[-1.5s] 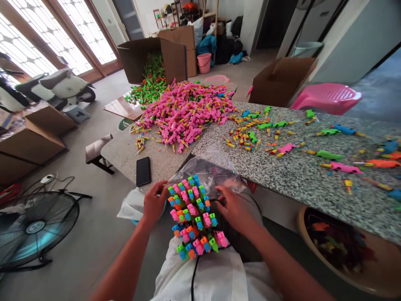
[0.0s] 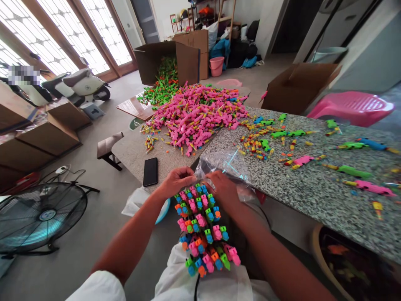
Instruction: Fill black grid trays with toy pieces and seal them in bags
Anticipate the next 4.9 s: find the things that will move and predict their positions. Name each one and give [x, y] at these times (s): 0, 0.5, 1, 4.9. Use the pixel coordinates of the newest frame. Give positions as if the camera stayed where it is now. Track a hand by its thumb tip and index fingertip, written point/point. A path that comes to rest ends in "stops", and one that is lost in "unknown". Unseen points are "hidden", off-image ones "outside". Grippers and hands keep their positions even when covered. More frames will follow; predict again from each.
clear plastic bag: [222, 174] [213, 177] [220, 169] [219, 175]
black grid tray filled with colorful toys: [203, 227] [203, 227] [203, 227] [218, 240]
left hand: [197, 178]/[193, 180] [180, 190]/[177, 192] [180, 218]/[182, 215] [192, 213]/[194, 218]
right hand: [206, 182]/[205, 178] [213, 189]/[209, 187] [223, 203]/[220, 201] unknown

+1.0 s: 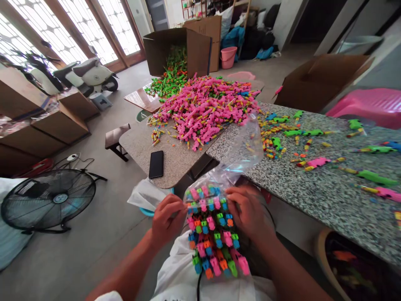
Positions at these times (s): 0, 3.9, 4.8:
black grid tray filled with colorful toys: [213, 232] [223, 236] [221, 227]
left hand: [185, 212]/[188, 209] [196, 207]/[198, 212] [197, 185]/[200, 184]

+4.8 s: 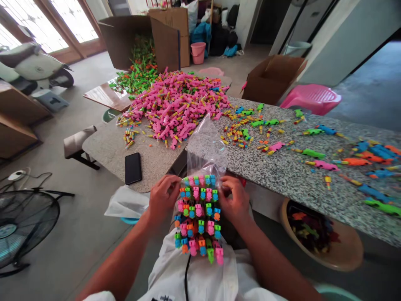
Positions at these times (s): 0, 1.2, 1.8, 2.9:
clear plastic bag: [206, 155] [218, 155] [215, 161] [200, 192]
left hand: [178, 184]/[181, 183] [175, 220]/[181, 220] [171, 237]/[176, 241] [174, 255]/[173, 257]
right hand: [220, 189]/[221, 185] [231, 229]/[229, 228] [230, 252]/[229, 252] [240, 251]/[242, 254]

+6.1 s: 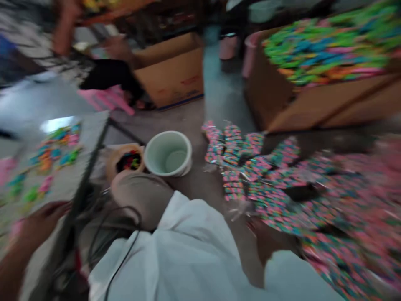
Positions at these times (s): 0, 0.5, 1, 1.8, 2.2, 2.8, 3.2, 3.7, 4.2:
pink toy piece: hidden [77, 147] [77, 147] [77, 147] [74, 149] [79, 167] [55, 204] [32, 245] [32, 245]
green toy piece: [74, 164] [74, 164] [74, 164] [25, 205] outside stops
blue toy piece: [66, 167] [66, 167] [66, 167] [36, 193] [25, 201] [25, 201] [5, 223] outside outside
pink toy piece: [28, 203] [28, 203] [28, 203] [6, 208] outside outside outside hidden hidden

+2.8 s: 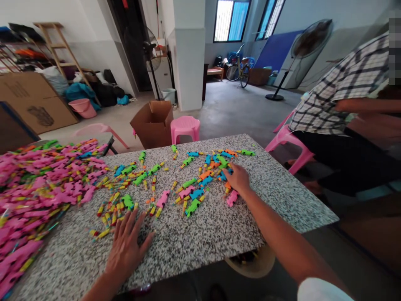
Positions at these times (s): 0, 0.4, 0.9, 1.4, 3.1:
pink toy piece: [232, 198] [197, 218] [161, 240] stops
blue toy piece: [197, 194] [178, 202] [136, 219] stops
left hand: [150, 232]/[145, 214] [149, 236]/[143, 215] [139, 242]/[131, 223] [150, 257]/[143, 227] [140, 243]/[140, 231]
right hand: [224, 169]/[229, 164] [186, 185]/[192, 175] [160, 178]/[167, 171] [153, 161]/[158, 155] [208, 146]/[217, 149]

